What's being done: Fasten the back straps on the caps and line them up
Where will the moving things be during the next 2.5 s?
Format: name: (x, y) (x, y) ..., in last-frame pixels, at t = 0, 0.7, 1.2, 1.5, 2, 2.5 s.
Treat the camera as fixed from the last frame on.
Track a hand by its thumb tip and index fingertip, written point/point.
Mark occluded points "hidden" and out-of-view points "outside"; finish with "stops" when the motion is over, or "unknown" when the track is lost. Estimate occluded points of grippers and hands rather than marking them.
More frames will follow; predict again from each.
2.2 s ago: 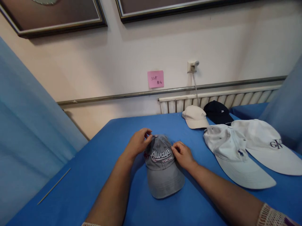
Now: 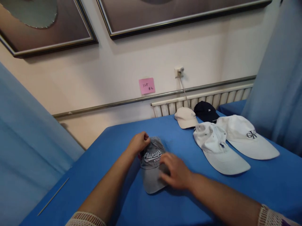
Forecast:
gray "Always" baseball cap: (153, 163) (176, 139) (179, 137) (180, 135) (180, 136) (178, 137)
left hand: (149, 139)/(148, 139) (169, 120)/(167, 119) (172, 120)/(170, 118) (174, 118)/(172, 116) (171, 120)/(171, 120) (162, 153)/(163, 154)
right hand: (162, 171)/(160, 163) (186, 153)/(182, 152) (192, 148)/(188, 145) (192, 150)/(188, 146) (192, 151)/(188, 147) (193, 151)/(188, 149)

